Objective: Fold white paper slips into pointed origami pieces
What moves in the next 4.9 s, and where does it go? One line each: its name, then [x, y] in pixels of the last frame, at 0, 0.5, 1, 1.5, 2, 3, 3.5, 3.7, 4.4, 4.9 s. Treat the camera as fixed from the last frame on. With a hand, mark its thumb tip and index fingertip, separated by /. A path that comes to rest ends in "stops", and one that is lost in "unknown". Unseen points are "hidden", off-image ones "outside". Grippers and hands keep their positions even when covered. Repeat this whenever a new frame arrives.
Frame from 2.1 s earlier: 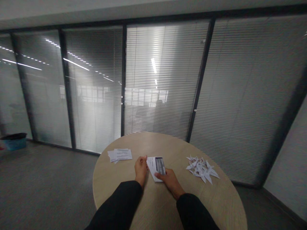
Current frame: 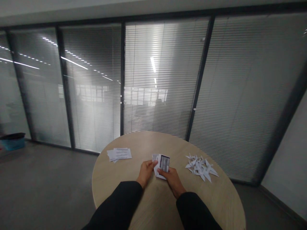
white printed paper slip: [162, 165] [163, 164] [164, 166] [165, 162] [164, 165] [163, 182] [164, 182] [164, 181] [169, 175] [166, 182]
left hand: [158, 161]/[160, 167] [159, 163]/[162, 168] [160, 164]/[158, 171] [160, 164]/[161, 171] [156, 164]/[157, 171] [163, 175]/[158, 179] [164, 175]/[160, 180] [164, 175]/[160, 180] [163, 170]/[163, 178] [159, 164]/[160, 163]
right hand: [158, 169]/[157, 168] [159, 168]/[158, 168] [158, 168]/[157, 167] [160, 166]/[159, 166] [162, 165]/[163, 165] [161, 169]/[162, 172] [164, 165]/[164, 168] [165, 164]/[164, 166] [174, 161]/[172, 162] [165, 164]/[164, 167]

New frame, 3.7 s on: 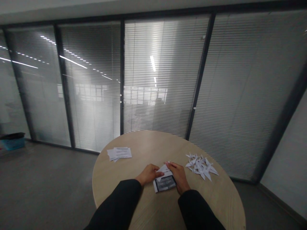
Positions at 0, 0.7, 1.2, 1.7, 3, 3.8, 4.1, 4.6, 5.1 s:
white printed paper slip: [165, 180] [170, 174] [166, 181] [161, 185] [155, 171] stops
left hand: [165, 174]/[160, 178] [163, 169]/[163, 177] [160, 163]/[160, 162] [165, 176]/[163, 164] [155, 158]/[156, 163] [154, 157]/[155, 159] [156, 159]/[154, 158] [158, 161]/[155, 159] [159, 161]/[156, 160]
right hand: [165, 163]/[164, 164] [174, 160]/[173, 160] [166, 162]/[164, 166] [161, 166]/[159, 169] [162, 167]/[157, 161] [158, 170]/[154, 167] [163, 168]/[157, 160] [158, 168]/[156, 173] [157, 170]/[156, 173]

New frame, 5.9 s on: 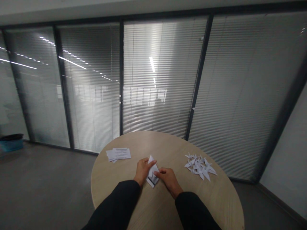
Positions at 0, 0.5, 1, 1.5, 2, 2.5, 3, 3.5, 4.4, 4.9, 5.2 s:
left hand: [156, 161]/[152, 166] [156, 161]/[151, 166] [157, 162]/[154, 166] [155, 158]/[156, 162] [155, 158]/[155, 163] [154, 157]/[152, 163] [150, 155]/[151, 163] [153, 157]/[153, 163] [151, 156]/[150, 164] [154, 158]/[155, 165] [157, 163]/[154, 168]
right hand: [154, 172]/[155, 176] [154, 173]/[156, 176] [152, 172]/[152, 175] [152, 174]/[151, 175] [151, 175]/[151, 176] [151, 177]/[151, 180] [151, 178]/[150, 180] [151, 177]/[151, 179] [150, 177]/[151, 180] [152, 176]/[152, 178] [152, 174]/[152, 177]

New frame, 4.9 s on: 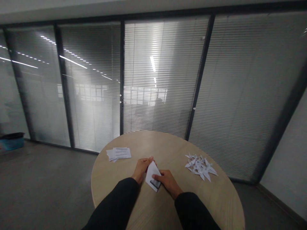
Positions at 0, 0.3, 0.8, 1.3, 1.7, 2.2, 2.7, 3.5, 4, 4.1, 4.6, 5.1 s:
white printed paper slip: [153, 176] [154, 175] [153, 176] [153, 177] [152, 174] [150, 169] [151, 168] [152, 170] [151, 174] [151, 175] [156, 167] [158, 165]
left hand: [155, 158]/[155, 164] [158, 163]/[155, 168] [158, 164]/[155, 168] [158, 163]/[155, 167] [155, 161]/[154, 165] [153, 158]/[151, 162] [150, 156]/[149, 159] [158, 164]/[155, 161] [147, 157]/[143, 155] [143, 154]/[140, 155] [156, 164]/[152, 151] [156, 169]/[155, 154]
right hand: [152, 175]/[152, 178] [152, 174]/[152, 176] [157, 166]/[157, 175] [156, 167]/[157, 173] [156, 167]/[157, 173] [157, 167]/[158, 175] [161, 164]/[160, 169] [156, 167]/[156, 172] [156, 171]/[156, 176] [156, 171]/[157, 177] [161, 166]/[160, 171] [163, 165]/[162, 167]

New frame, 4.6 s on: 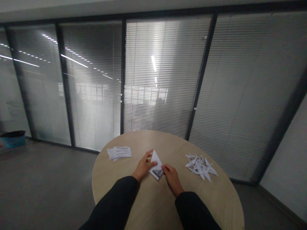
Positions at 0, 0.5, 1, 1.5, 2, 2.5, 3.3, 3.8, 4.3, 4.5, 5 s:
left hand: [156, 163]/[153, 151] [157, 168]/[156, 153] [155, 160]/[156, 162] [155, 159]/[155, 162] [154, 159]/[154, 161] [153, 157]/[150, 157] [154, 158]/[153, 161] [155, 158]/[157, 159] [155, 160]/[153, 158] [155, 160]/[152, 156] [160, 168]/[159, 166]
right hand: [161, 165]/[161, 171] [164, 164]/[162, 167] [159, 171]/[162, 156] [160, 167]/[163, 159] [164, 170]/[165, 159] [162, 165]/[162, 161] [161, 166]/[159, 162] [163, 163]/[162, 161] [163, 164]/[163, 163] [162, 165]/[162, 164] [161, 166]/[162, 164]

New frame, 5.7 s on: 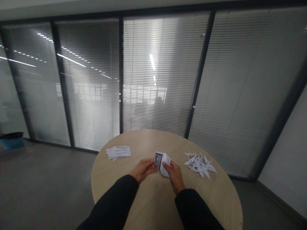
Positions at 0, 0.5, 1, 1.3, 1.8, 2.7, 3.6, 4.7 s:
white printed paper slip: [162, 164] [160, 165] [158, 163] [157, 162] [155, 160] [160, 169] [157, 172] [158, 167]

